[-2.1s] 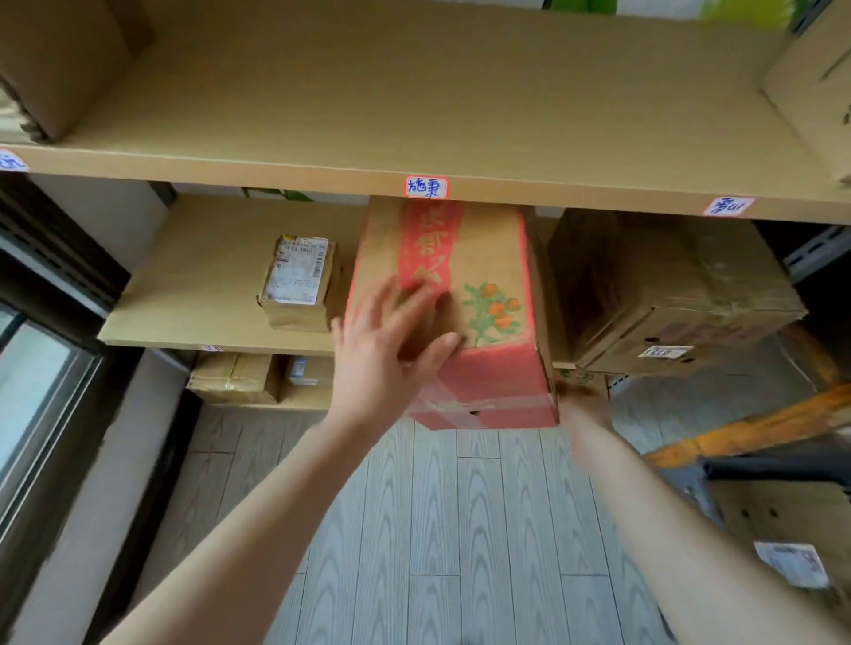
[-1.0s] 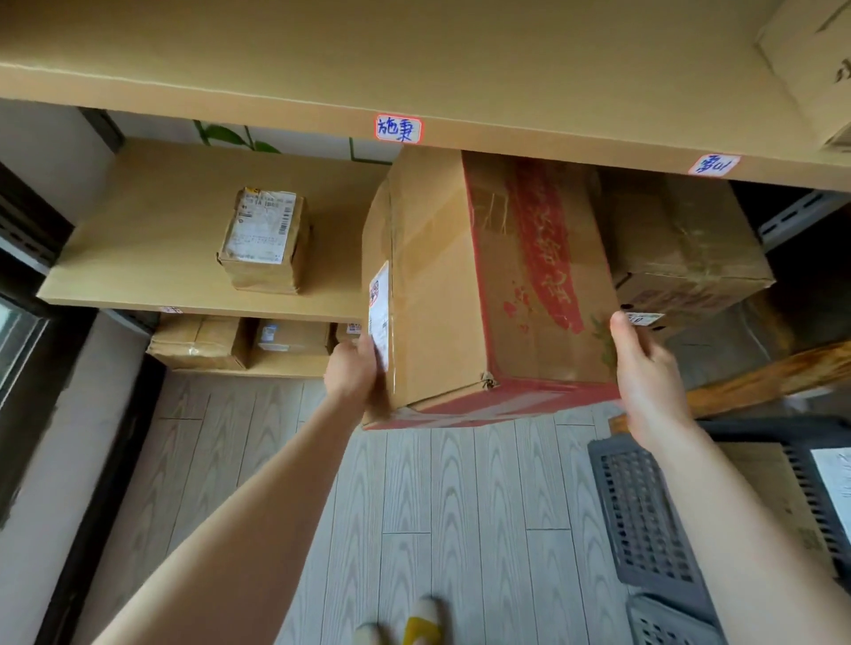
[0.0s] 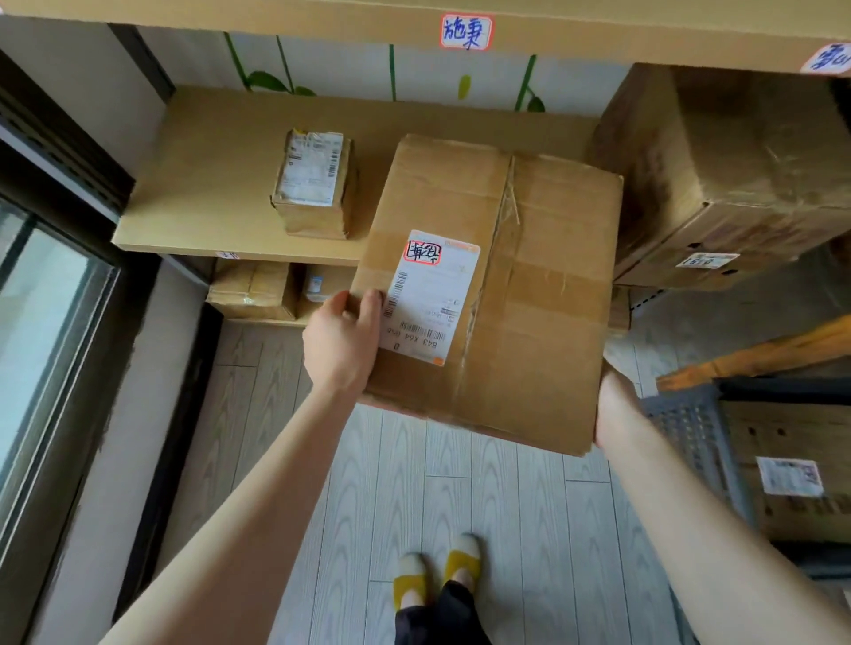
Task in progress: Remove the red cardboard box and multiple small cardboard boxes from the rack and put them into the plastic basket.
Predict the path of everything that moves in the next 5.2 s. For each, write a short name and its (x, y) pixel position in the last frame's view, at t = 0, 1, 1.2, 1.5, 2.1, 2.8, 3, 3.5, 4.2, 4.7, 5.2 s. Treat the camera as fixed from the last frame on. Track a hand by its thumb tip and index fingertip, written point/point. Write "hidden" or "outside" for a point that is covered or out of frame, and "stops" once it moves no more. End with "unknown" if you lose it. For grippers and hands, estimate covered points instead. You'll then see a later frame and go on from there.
large red and brown cardboard box: (485, 293) outside outside outside outside stops
large brown box with purple print: (731, 180) (731, 180) (731, 180) (731, 180) (731, 180) (731, 180) (721, 208) (564, 213) (580, 212) (586, 225) (617, 226)
left hand: (366, 285)/(363, 316) outside outside (821, 420)/(812, 389) outside/(832, 365) (752, 207)/(677, 207) (756, 175)/(702, 190) (715, 178)/(706, 167) (567, 217)/(523, 228) (681, 273)/(669, 270) (583, 254)/(556, 243)
right hand: (580, 348)/(563, 357) outside outside outside outside (848, 234)/(822, 269) outside (695, 273)/(675, 268) (704, 212)/(679, 241) (677, 299)/(655, 294) (703, 261)/(699, 262)

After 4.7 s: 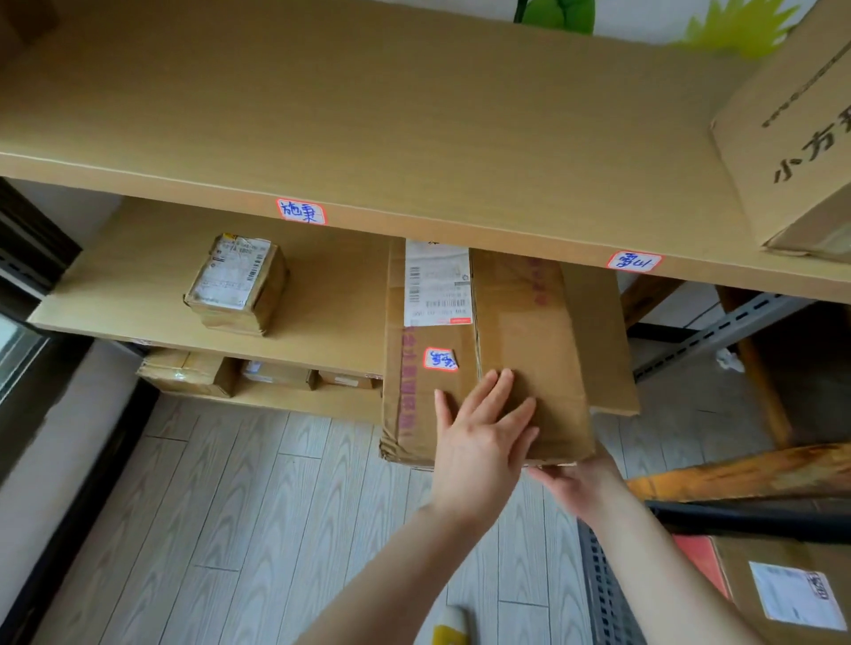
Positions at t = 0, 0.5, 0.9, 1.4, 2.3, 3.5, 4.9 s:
large brown box with purple print: (485, 348) (505, 358) (619, 341) (623, 341) (598, 361) stops
cardboard box with green and red print: (532, 417) (532, 417) (532, 417) (532, 417) (523, 408) (518, 429) (523, 402)
left hand: (530, 429)/(531, 419) (446, 395)/(426, 379) (574, 329)/(574, 342) (586, 317)/(572, 320) (486, 406)/(478, 415) (487, 438)/(477, 427) (467, 430)/(461, 419)
right hand: (559, 437)/(546, 426) (563, 413)/(567, 409) (704, 346)/(708, 354) (726, 339)/(714, 343) (555, 428)/(554, 430) (545, 432)/(543, 433) (534, 456)/(532, 450)

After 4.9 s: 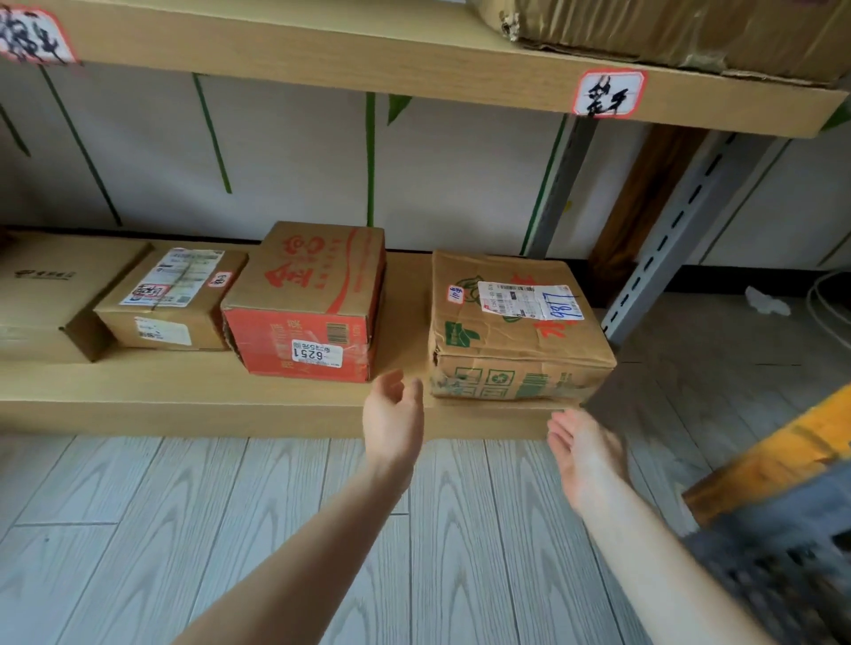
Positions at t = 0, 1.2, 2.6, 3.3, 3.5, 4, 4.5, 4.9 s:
small red and brown cardboard box: (308, 301) (307, 305) (272, 277) hidden hidden hidden hidden hidden
left hand: (411, 375)/(398, 366) (237, 295)/(265, 300) (178, 304)/(184, 330) unknown
right hand: (561, 414)/(552, 411) (367, 335)/(361, 302) (339, 271)/(325, 305) unknown

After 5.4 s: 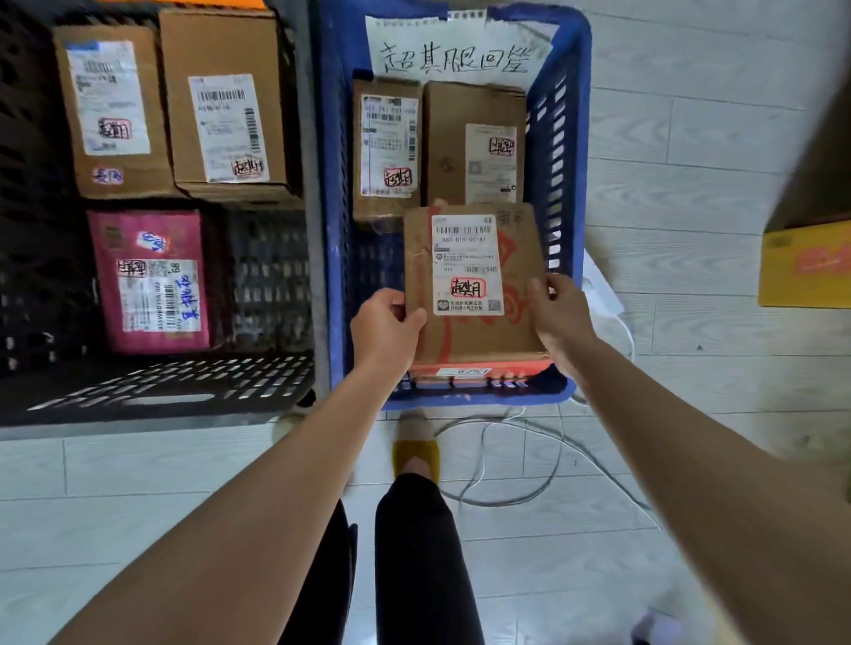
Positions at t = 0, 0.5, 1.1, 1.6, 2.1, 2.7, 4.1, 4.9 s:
small red and brown cardboard box: (476, 290) (477, 290) (431, 289) (447, 289) (292, 252) (116, 251) (247, 272) (216, 280)
left hand: (420, 305)/(411, 299) (427, 315)/(417, 306) (383, 313)/(373, 297) (389, 311)/(372, 299) (101, 282)/(100, 242) outside (199, 297)/(203, 293) outside
right hand: (535, 275)/(524, 276) (539, 287)/(532, 284) (495, 287)/(488, 282) (516, 297)/(511, 283) (412, 243)/(436, 231) (214, 248)/(240, 247) (269, 300)/(296, 291) outside

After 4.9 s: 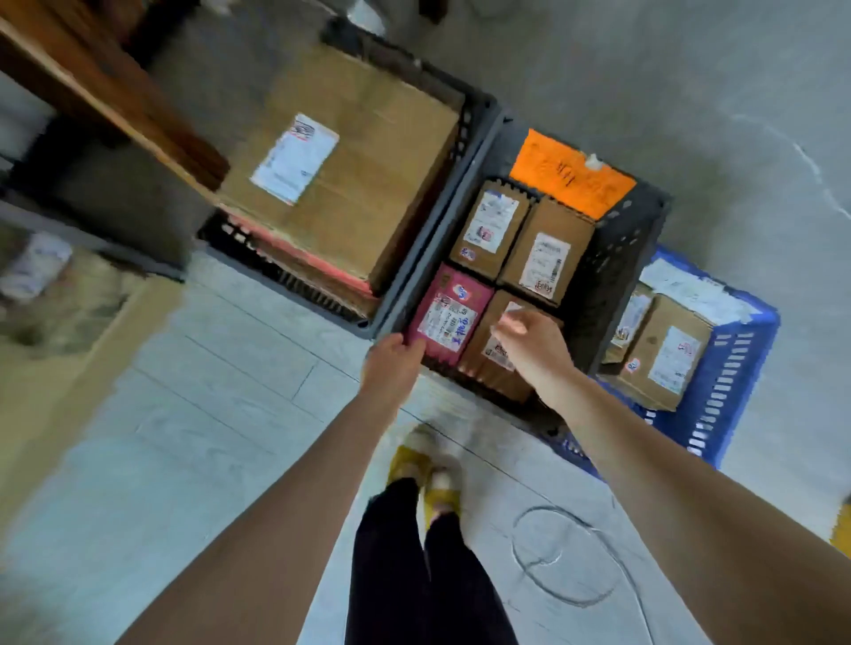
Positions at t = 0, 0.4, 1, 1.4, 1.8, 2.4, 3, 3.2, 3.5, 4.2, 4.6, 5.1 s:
small brown box with white labels: hidden outside outside outside outside outside outside (13, 577) (357, 557) (678, 447) (605, 416) (576, 414)
left hand: (419, 340)/(428, 352) outside outside outside outside outside outside outside (292, 597)/(288, 543) (653, 456)/(645, 432) (582, 417)/(573, 410) (566, 419)/(550, 409)
right hand: (496, 320)/(500, 308) outside outside outside outside outside outside (40, 612)/(46, 604) (403, 615)/(400, 599) (709, 478)/(698, 468) (627, 429)/(620, 432) (590, 429)/(581, 430)

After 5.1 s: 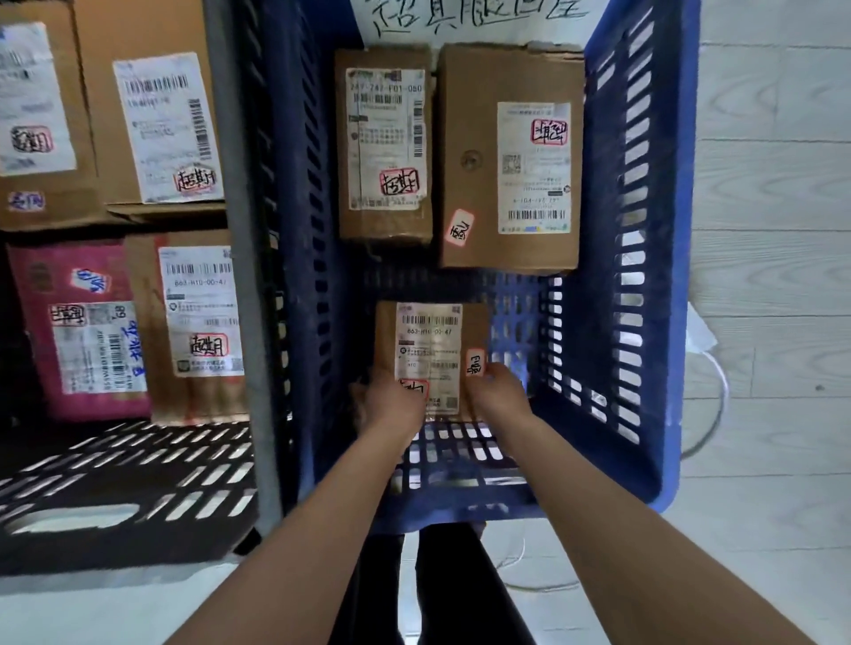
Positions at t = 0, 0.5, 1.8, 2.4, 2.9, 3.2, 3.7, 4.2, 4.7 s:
small brown box with white labels: (432, 359) (405, 387) hidden hidden hidden hidden hidden hidden hidden
left hand: (404, 390)/(386, 378) (393, 414)/(388, 401) unknown
right hand: (460, 376)/(455, 379) (488, 414)/(473, 396) unknown

